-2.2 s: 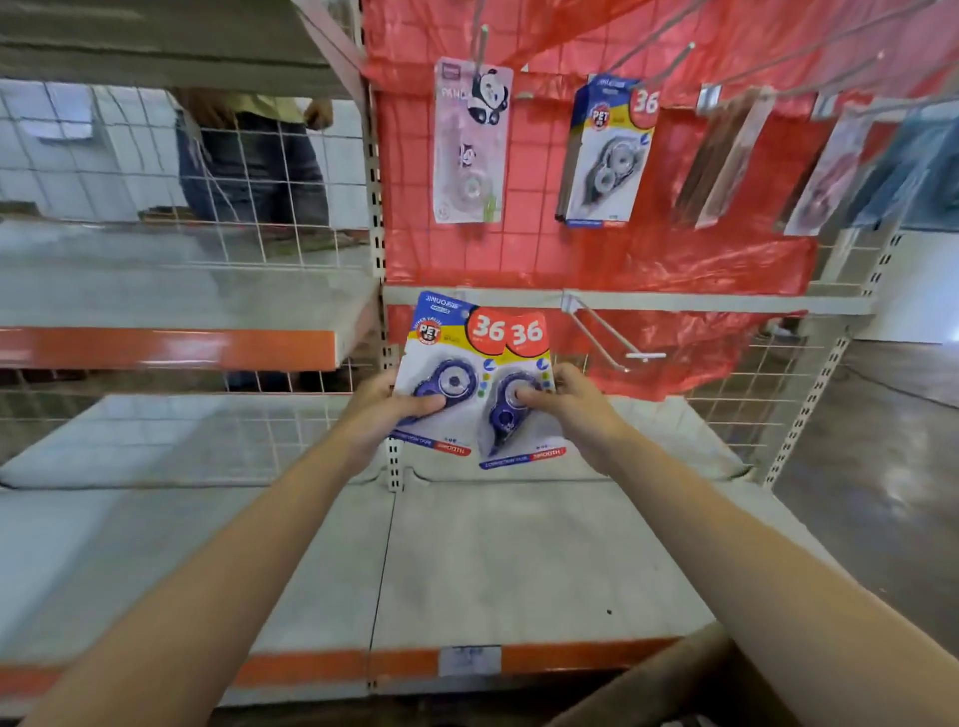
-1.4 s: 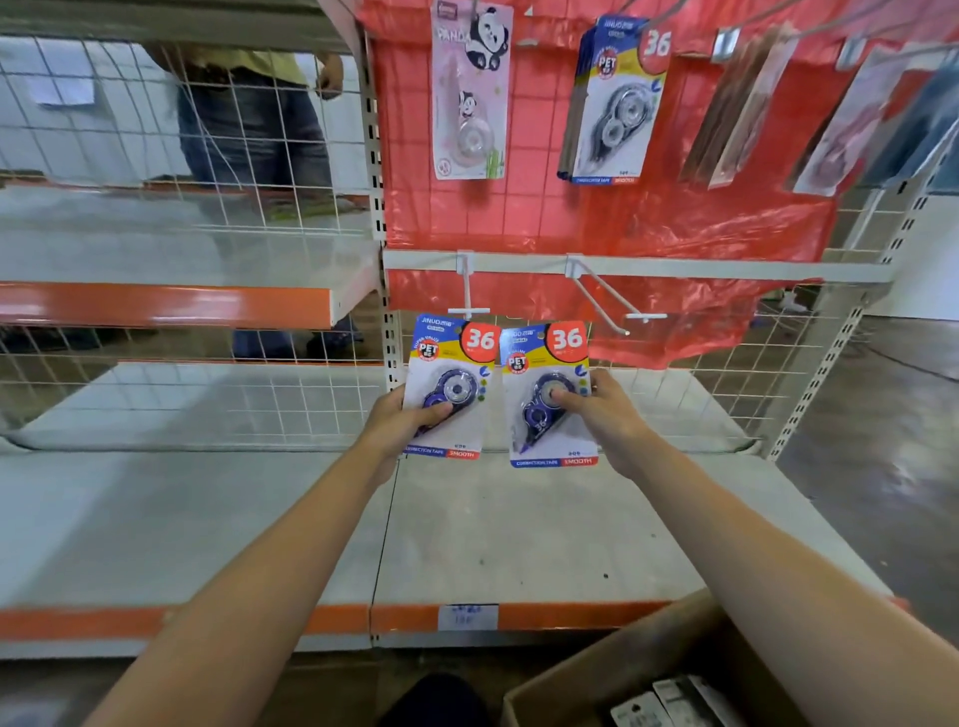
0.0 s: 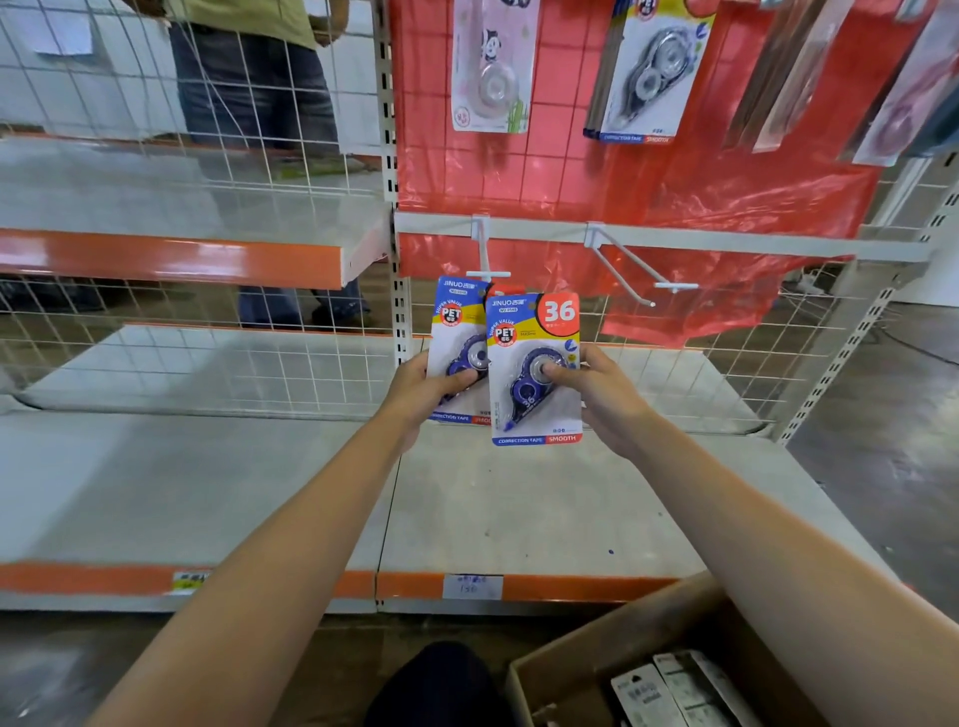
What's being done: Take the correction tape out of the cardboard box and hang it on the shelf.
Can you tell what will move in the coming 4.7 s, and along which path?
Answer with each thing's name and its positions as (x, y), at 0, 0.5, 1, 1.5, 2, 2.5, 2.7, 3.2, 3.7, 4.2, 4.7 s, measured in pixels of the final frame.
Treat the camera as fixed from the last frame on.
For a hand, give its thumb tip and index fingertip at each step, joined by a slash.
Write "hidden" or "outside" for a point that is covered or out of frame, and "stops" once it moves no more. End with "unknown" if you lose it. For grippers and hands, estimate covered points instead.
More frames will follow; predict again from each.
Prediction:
blue and yellow correction tape pack: (462, 354) (467, 351) (473, 319) (496, 268) (496, 268) (496, 268) hidden hidden hidden hidden hidden
blue and yellow correction tape pack: (535, 369) (533, 372) (537, 355) (496, 356) (483, 349) (476, 329) (472, 313) (480, 299) stops
left hand: (475, 371)/(468, 355) (480, 365)/(473, 355) (470, 331)/(447, 345) (443, 356)/(439, 367) (472, 350)/(469, 354) (479, 341)/(455, 326) (478, 326)/(452, 313) (511, 406)/(497, 403) (694, 567)/(682, 550) outside/(680, 710) outside
right hand: (538, 363)/(548, 353) (535, 366)/(547, 357) (539, 348)/(551, 341) (498, 356)/(509, 341) (488, 350)/(492, 344) (501, 361)/(516, 343) (516, 392)/(524, 366) (588, 438)/(592, 409) (731, 618)/(725, 579) outside/(766, 694) (793, 726)/(780, 692)

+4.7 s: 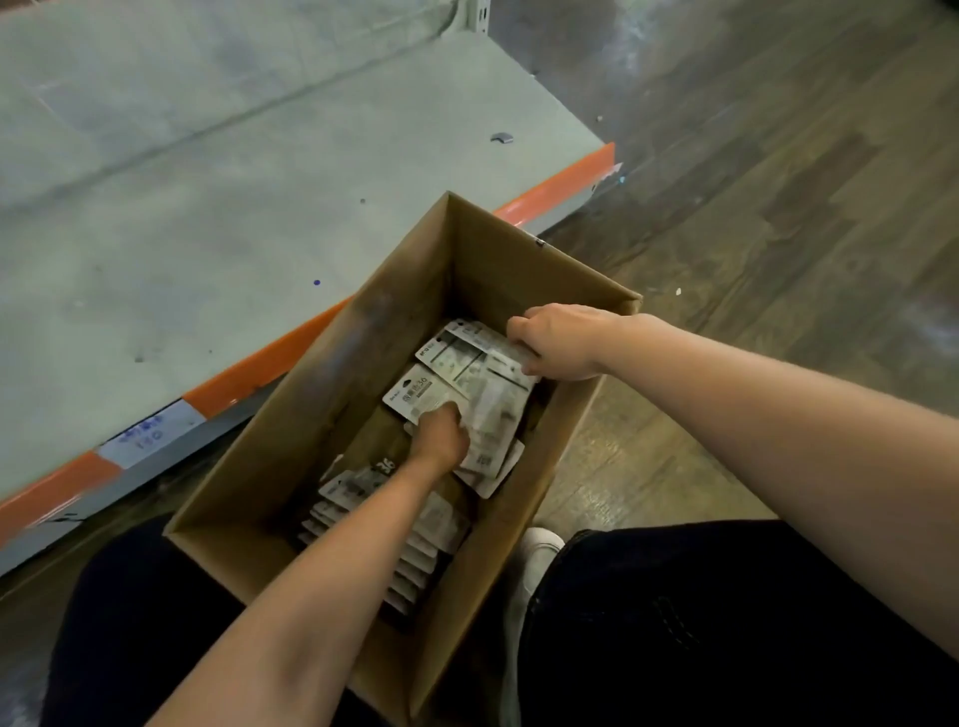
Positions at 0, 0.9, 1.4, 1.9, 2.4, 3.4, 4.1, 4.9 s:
purple panda correction tape pack: hidden (499, 349) (495, 347) (410, 274) (292, 236) (124, 151) hidden hidden
light blue correction tape pack: (494, 345) (525, 276) (547, 288) (475, 232) (316, 199) (294, 141) hidden hidden
left hand: (459, 424)/(456, 423) (488, 345)/(475, 355) (495, 349)/(488, 352) (392, 272)/(389, 269) (260, 174)/(278, 198) (137, 180)/(124, 169) unknown
right hand: (515, 361)/(504, 332) (527, 277)/(540, 252) (553, 285)/(560, 264) (472, 223)/(478, 214) (289, 168)/(323, 147) (264, 132)/(297, 107) unknown

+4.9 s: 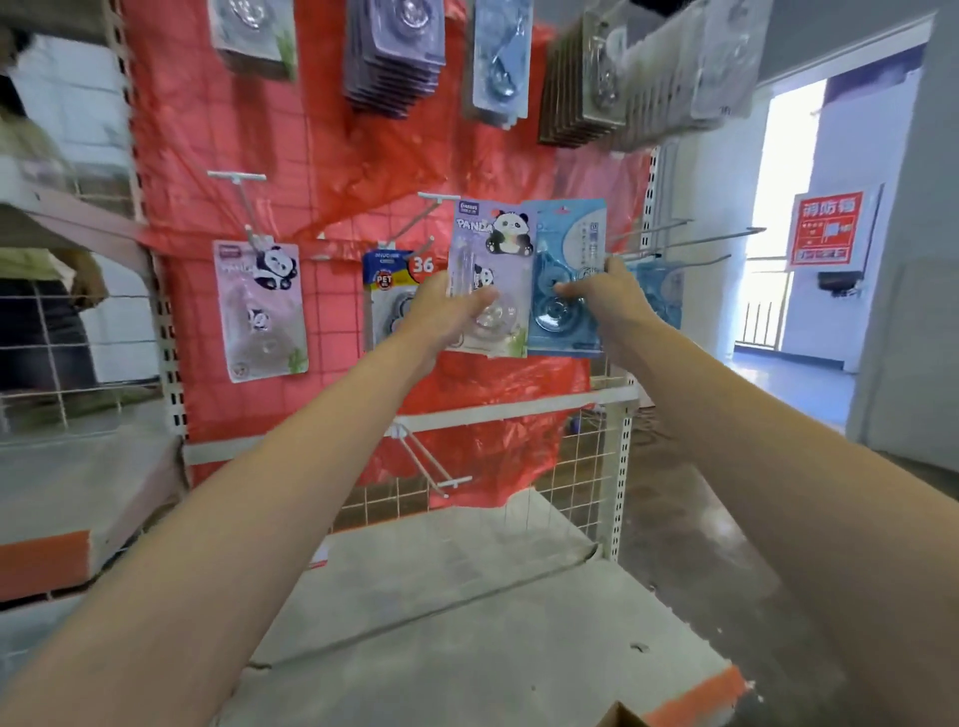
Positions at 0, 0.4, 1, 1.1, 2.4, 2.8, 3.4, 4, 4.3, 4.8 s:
purple panda correction tape pack: (490, 279) (479, 233) (512, 241) (524, 237) outside outside outside outside outside outside
light blue correction tape pack: (566, 277) (551, 223) (588, 228) (600, 229) outside outside outside outside outside outside
left hand: (495, 285)/(475, 281) (480, 226)/(447, 234) (515, 235)/(489, 247) (528, 232)/(497, 238) outside outside outside outside outside outside
right hand: (552, 297)/(572, 272) (543, 231)/(561, 209) (575, 237)/(600, 216) (586, 241)/(609, 218) outside outside outside outside outside outside

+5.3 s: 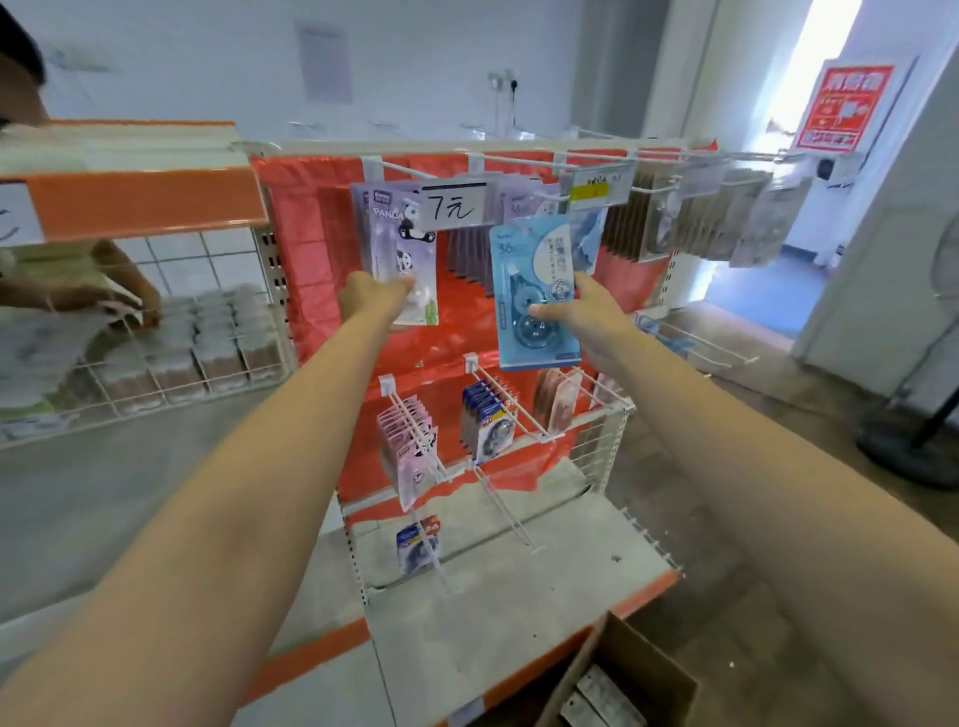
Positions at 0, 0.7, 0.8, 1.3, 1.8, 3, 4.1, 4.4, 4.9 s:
light blue correction tape pack: (535, 292) (590, 340) (602, 352) (695, 393) (713, 419) (686, 401) (637, 354) stops
left hand: (412, 275)/(369, 284) (548, 339)/(549, 361) (601, 353)/(597, 367) (732, 413)/(730, 401) (759, 419)/(737, 411) (722, 411)/(705, 398) (660, 434)/(646, 435) (659, 485)/(646, 480) (612, 630)/(603, 620)
right hand: (525, 317)/(536, 287) (592, 355)/(606, 333) (615, 366)/(624, 342) (734, 402)/(740, 392) (762, 424)/(762, 422) (765, 449)/(760, 443) (707, 459)/(703, 451) (692, 496)/(692, 487) (636, 641)/(642, 630)

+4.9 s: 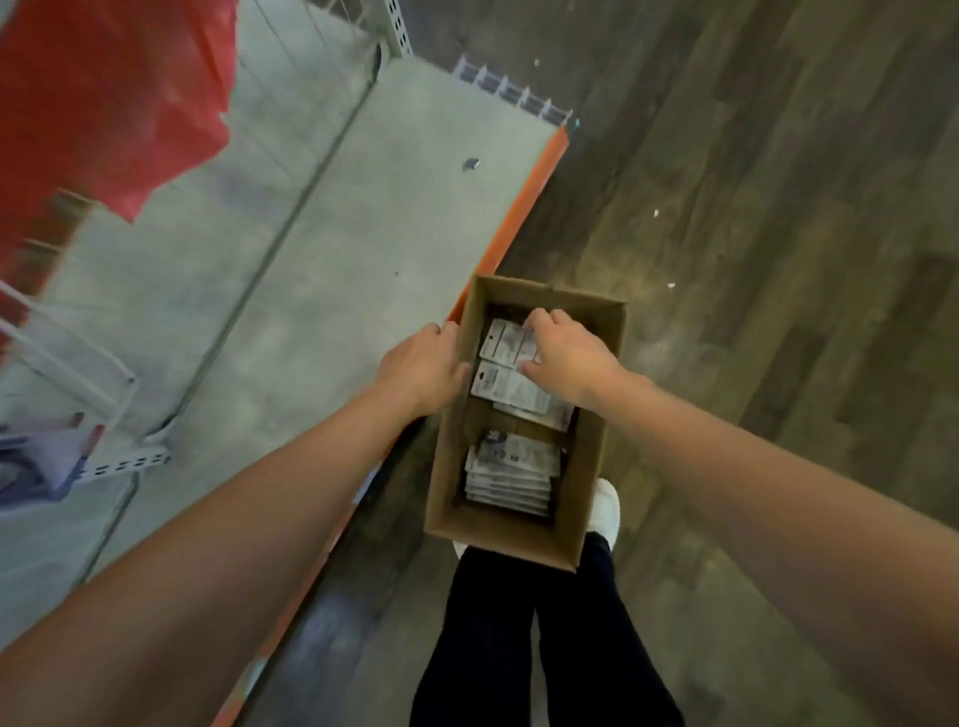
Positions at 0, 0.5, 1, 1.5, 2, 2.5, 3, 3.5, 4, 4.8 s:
peach pink correction tape pack: hidden hidden hidden (507, 426) (530, 434) (548, 554) outside hidden hidden hidden
blue and yellow correction tape pack: hidden hidden hidden (519, 414) (573, 440) (654, 571) outside hidden hidden hidden
left hand: (469, 353)/(453, 338) (489, 477)/(481, 463) (489, 480)/(491, 479) (498, 471)/(489, 455) (527, 450)/(505, 431) (557, 606)/(523, 559) outside unknown
right hand: (515, 353)/(522, 316) (526, 460)/(532, 433) (513, 470)/(515, 449) (523, 445)/(533, 428) (540, 458)/(555, 432) (610, 609)/(601, 545) outside unknown

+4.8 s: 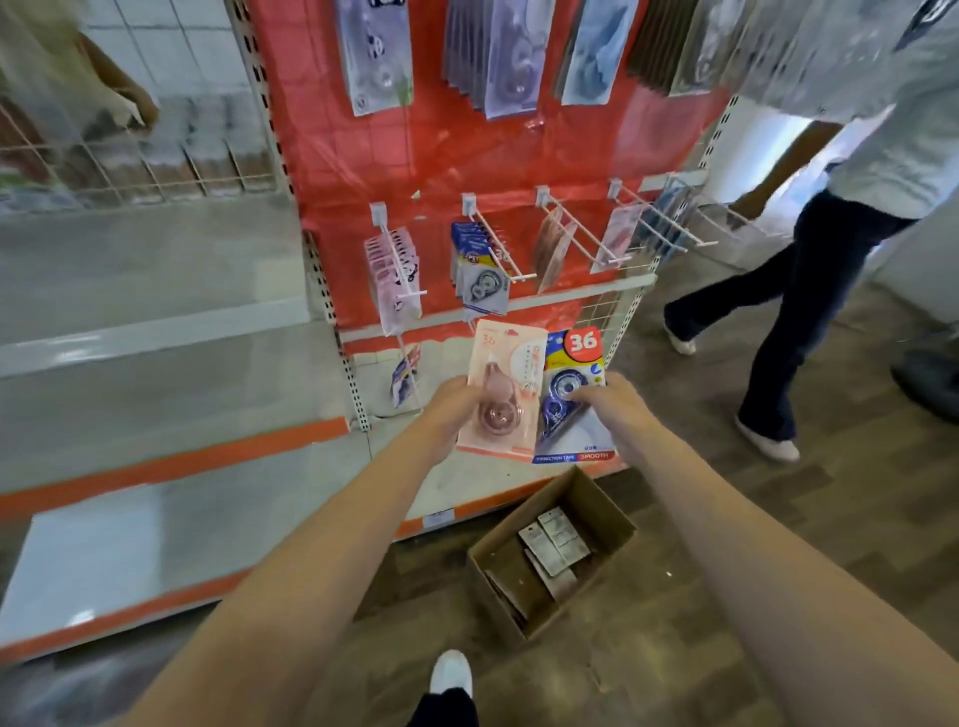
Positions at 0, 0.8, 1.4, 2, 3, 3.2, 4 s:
peach pink correction tape pack: (503, 388) (599, 312) (662, 187) (650, 184) (711, 299) (686, 313) (601, 301)
blue and yellow correction tape pack: (572, 396) (571, 266) (599, 202) (573, 203) (668, 311) (637, 327) (567, 322)
left hand: (504, 404)/(503, 391) (593, 322)/(587, 312) (607, 201)/(606, 198) (570, 204)/(571, 201) (663, 311)/(662, 302) (635, 321)/(627, 323) (559, 319)/(558, 317)
right hand: (568, 402)/(561, 391) (588, 314)/(612, 307) (654, 221)/(653, 207) (653, 210)/(661, 187) (716, 310)/(724, 294) (693, 324)/(698, 307) (605, 316)/(607, 297)

